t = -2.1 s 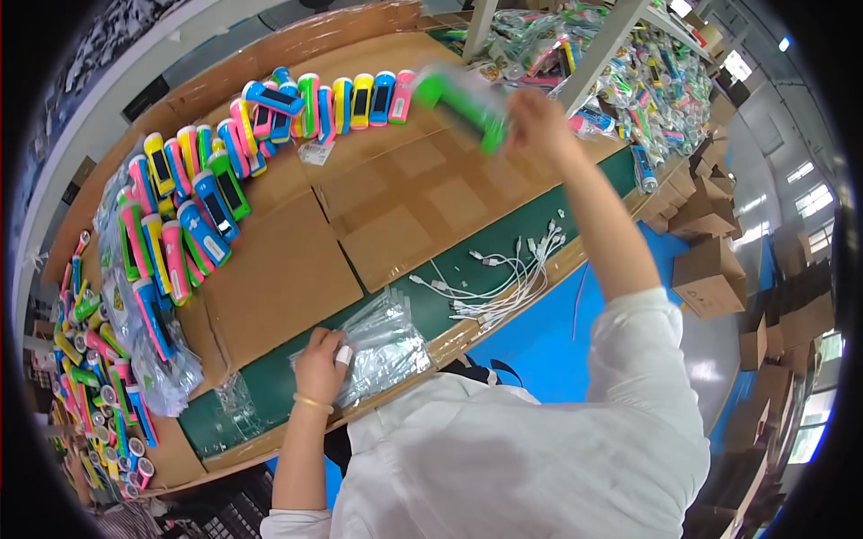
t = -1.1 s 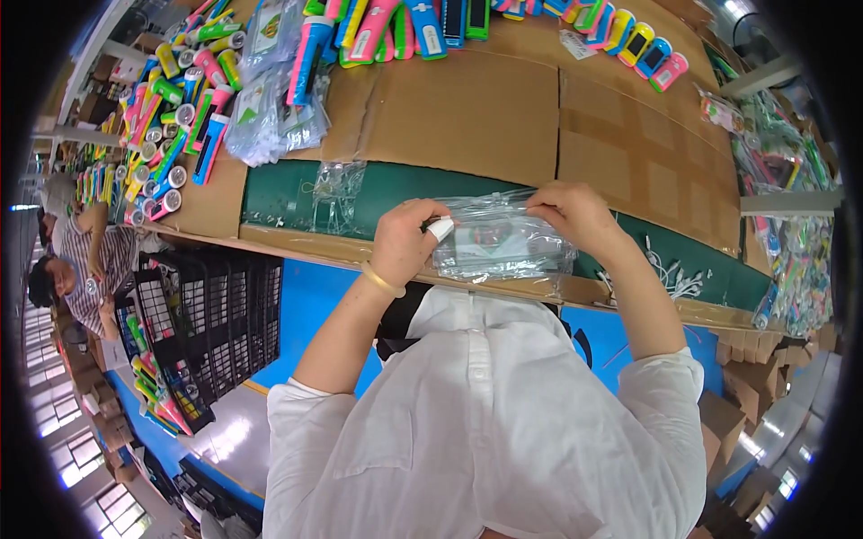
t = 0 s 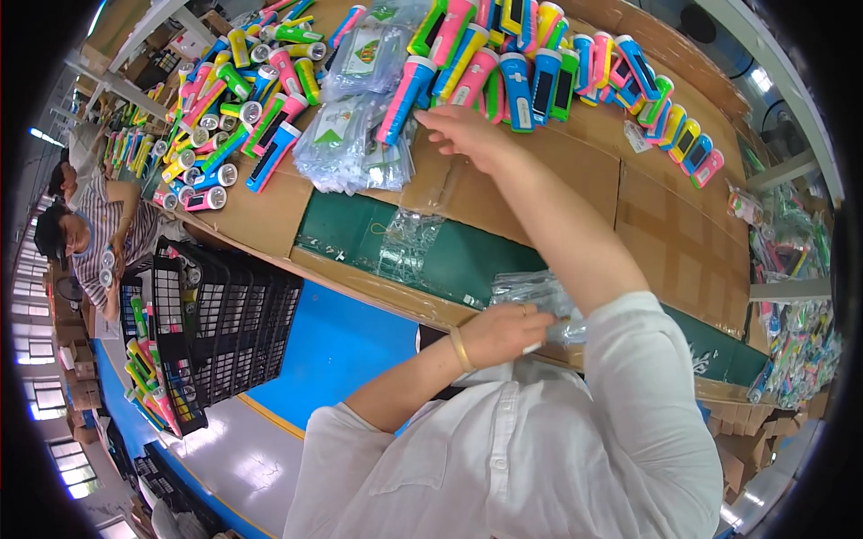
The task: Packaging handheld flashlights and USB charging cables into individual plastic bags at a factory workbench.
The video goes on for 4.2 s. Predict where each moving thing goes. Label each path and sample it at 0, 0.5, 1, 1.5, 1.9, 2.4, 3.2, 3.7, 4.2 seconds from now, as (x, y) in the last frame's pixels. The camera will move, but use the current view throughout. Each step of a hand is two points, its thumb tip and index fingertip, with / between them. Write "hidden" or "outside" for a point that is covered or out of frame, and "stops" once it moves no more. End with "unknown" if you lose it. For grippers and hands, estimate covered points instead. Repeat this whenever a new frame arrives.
pink and blue flashlight: (405, 100) (494, 150) (597, 310) (618, 291) (575, 321) (572, 342) (585, 328) stops
clear plastic bag: (550, 313) (560, 311) (574, 332) (581, 332) (573, 339) (576, 345) (580, 332) stops
white USB cable: hidden hidden hidden hidden hidden hidden (687, 320) (648, 304) (661, 306)
left hand: (528, 343)/(538, 339) (520, 325)/(526, 319) (551, 342)/(561, 340) (558, 345)/(565, 342) (550, 335)/(555, 330) (553, 350)/(558, 344) (539, 335)/(544, 324) stops
right hand: (419, 116)/(424, 121) (488, 157)/(476, 156) (591, 333)/(581, 312) (588, 334)/(602, 272) (570, 338)/(566, 308) (577, 351)/(573, 329) (692, 331)/(688, 333) (662, 307)/(664, 316) (680, 309)/(677, 319)

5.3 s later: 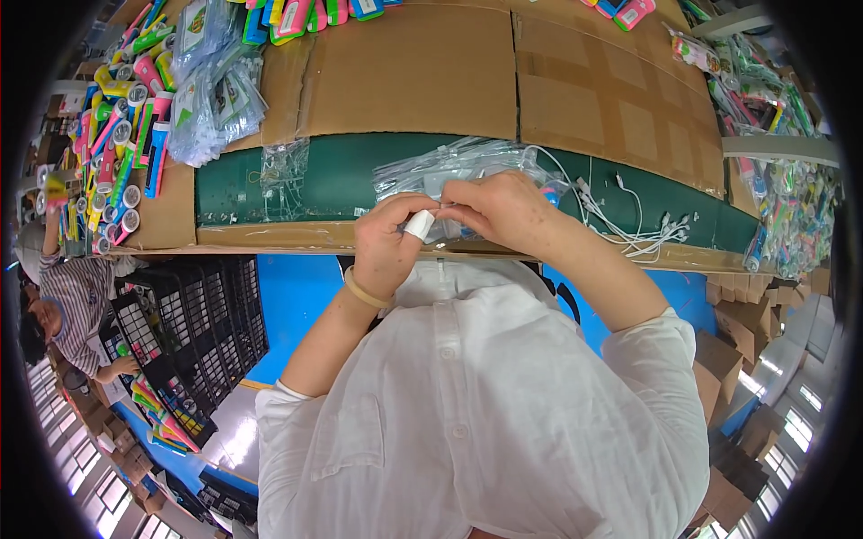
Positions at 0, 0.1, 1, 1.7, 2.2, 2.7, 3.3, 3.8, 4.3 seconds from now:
pink and blue flashlight: (491, 212) (485, 218) (495, 216) (541, 211) hidden hidden hidden hidden hidden
clear plastic bag: (479, 206) (472, 207) (485, 215) (536, 211) hidden hidden hidden hidden hidden
clear plastic bag: hidden hidden hidden hidden hidden (489, 205) (488, 209) (470, 213) (471, 213)
white USB cable: hidden hidden (502, 203) (552, 200) hidden hidden hidden hidden hidden
white USB cable: (546, 155) (546, 155) (629, 194) (637, 189) stops
left hand: (426, 215)/(431, 204) (421, 215)/(427, 206) (399, 218)/(401, 211) (430, 206)/(439, 195) (448, 204)/(441, 193) (459, 205)/(458, 185) (419, 203)/(428, 193) (411, 211)/(421, 197) (415, 212)/(419, 201)
right hand: (447, 219)/(454, 203) (463, 215)/(472, 206) (633, 163)/(640, 146) (590, 190)/(584, 185) (746, 64)/(753, 61) (498, 199)/(491, 186) (530, 185)/(532, 177) (463, 203)/(442, 192) (460, 202)/(444, 197)

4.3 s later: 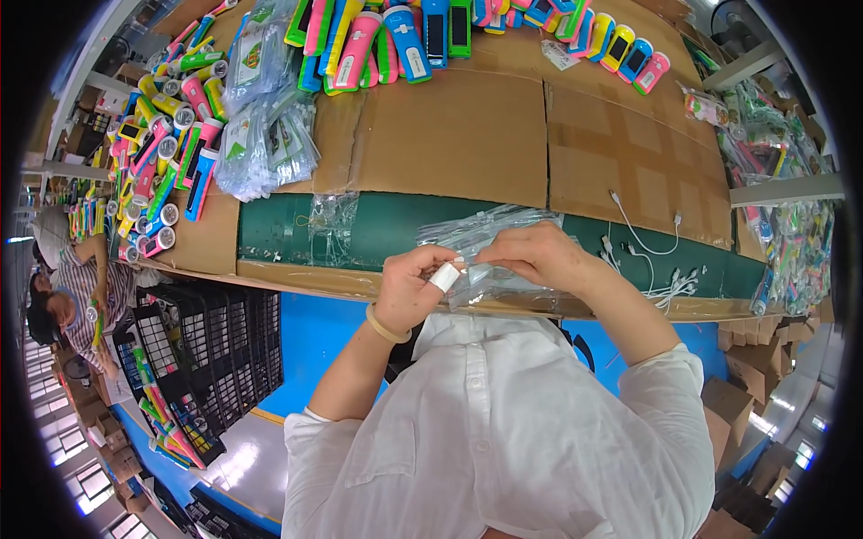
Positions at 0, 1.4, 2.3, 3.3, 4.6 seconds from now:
green and blue flashlight: (460, 27) (528, 193) (535, 275) (532, 278) (800, 158)
clear plastic bag: (504, 275) (518, 267) (530, 274) (527, 276) (799, 162)
white USB cable: (647, 249) (647, 249) (645, 243) (550, 267) hidden
left hand: (455, 271)/(459, 261) (476, 280)/(485, 272) (476, 282)/(478, 274) (476, 284)/(474, 269) (475, 239)/(478, 225)
right hand: (495, 264)/(483, 260) (520, 232)/(510, 198) (632, 235)/(637, 233) (581, 270)/(588, 275) (797, 166)/(795, 167)

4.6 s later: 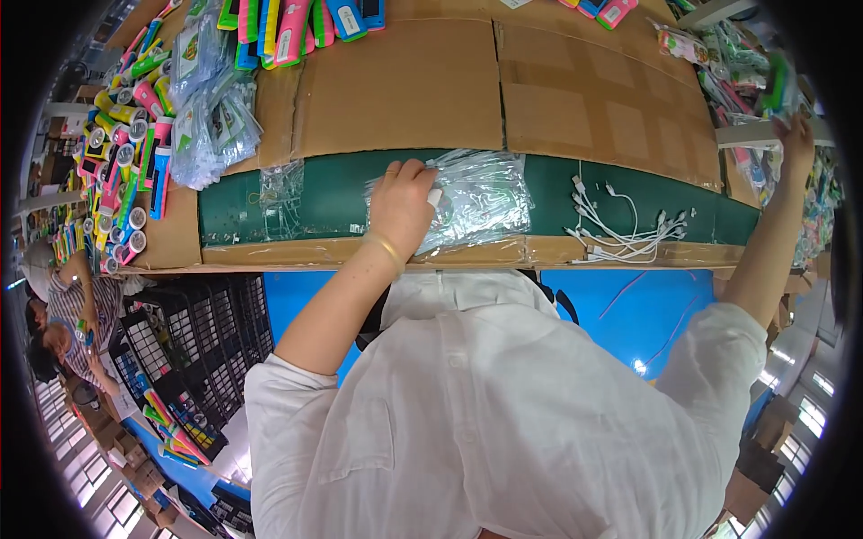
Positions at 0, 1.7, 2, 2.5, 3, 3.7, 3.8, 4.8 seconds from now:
blue and pink flashlight: (371, 11) (371, 11) (371, 11) (402, 37) (509, 152) (482, 236) (481, 234) (494, 220)
clear plastic bag: hidden (472, 216) (481, 209) (472, 205) (471, 213) (483, 227) (483, 231) (490, 227)
left hand: (425, 195)/(427, 179) (416, 213)/(417, 203) (436, 250)/(445, 245) (430, 242)/(433, 237) (437, 258)/(438, 251) (447, 256)/(444, 248) (446, 245)/(447, 237) (446, 239)/(439, 230)
right hand: (777, 92)/(774, 94) (442, 205)/(437, 198) (370, 30)/(384, 18) (401, 53)/(395, 48) (516, 182)/(510, 150) (515, 233)/(499, 219) (509, 233)/(497, 220) (618, 181)/(629, 182)

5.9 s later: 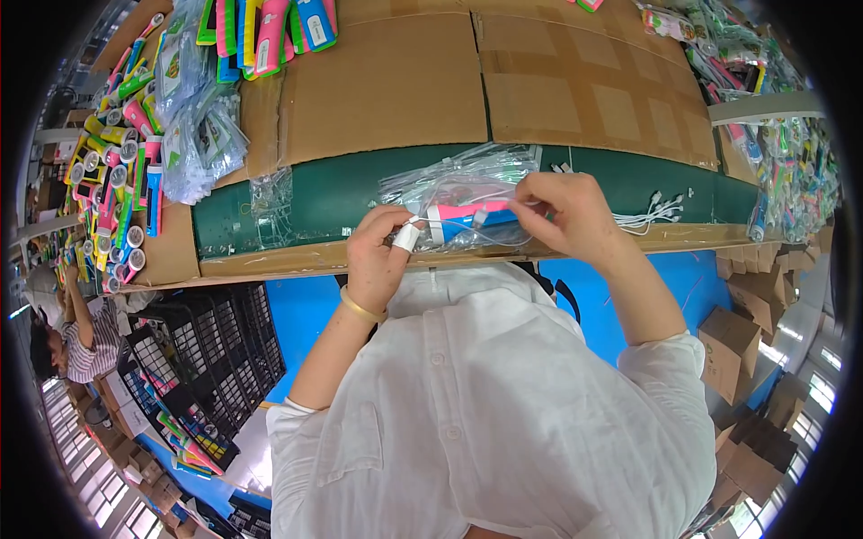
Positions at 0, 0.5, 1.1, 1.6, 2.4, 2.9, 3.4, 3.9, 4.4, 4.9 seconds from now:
blue and pink flashlight: (475, 217) (466, 217) (510, 182) hidden hidden hidden hidden hidden hidden hidden
blue and green flashlight: (314, 22) (314, 22) (314, 22) (314, 22) (314, 22) (314, 22) (314, 22) (314, 22) (343, 24) (464, 162)
clear plastic bag: (476, 221) (474, 225) (504, 184) hidden hidden hidden hidden hidden hidden hidden
clear plastic bag: hidden hidden hidden hidden (480, 202) (470, 217) (465, 213) (462, 201) (463, 209) (478, 228)
white USB cable: (492, 206) (503, 190) (514, 174) hidden hidden hidden hidden hidden hidden hidden
left hand: (416, 228)/(413, 218) (420, 229)/(423, 219) (397, 203)/(400, 195) (452, 182)/(454, 166) (417, 199)/(424, 190) (409, 207)/(406, 195) (404, 212)/(404, 193) (438, 250)/(450, 245) (429, 241)/(439, 235) (432, 237)/(439, 230)
right hand: (518, 205)/(529, 202) (450, 225)/(453, 210) (573, 161)/(573, 163) (714, 47)/(711, 40) (513, 173)/(514, 167) (451, 202)/(432, 196) (446, 204)/(434, 198) (344, 75)/(348, 37) (352, 60)/(354, 38) (473, 207)/(466, 164)

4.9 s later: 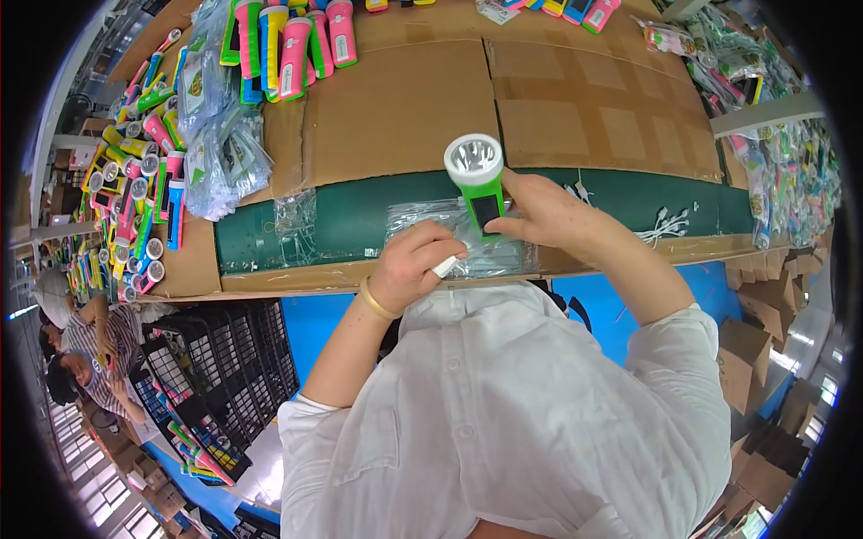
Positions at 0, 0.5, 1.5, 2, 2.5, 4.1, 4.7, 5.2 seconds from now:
blue and green flashlight: (481, 186) (483, 249) (501, 235) (503, 235) (504, 235) (637, 72) hidden hidden
clear plastic bag: (495, 248) (499, 246) (503, 240) (504, 240) (505, 237) (640, 74) hidden hidden
white USB cable: hidden hidden (629, 179) (607, 188) (526, 219) hidden hidden hidden
white USB cable: hidden hidden (612, 190) (567, 230) (567, 230) (567, 230) (558, 211) (594, 235)
left hand: (452, 257)/(459, 250) (465, 274)/(463, 262) (455, 241)/(451, 232) (457, 240)/(453, 233) (455, 240)/(451, 232) (467, 207)/(470, 192) (475, 203)/(475, 192) (439, 216)/(440, 209)
right hand: (490, 228)/(483, 188) (526, 259)/(510, 236) (640, 184)/(640, 187) (618, 187)/(613, 195) (562, 217)/(573, 222) (683, 88)/(687, 76) (521, 186)/(516, 167) (519, 199)/(519, 190)

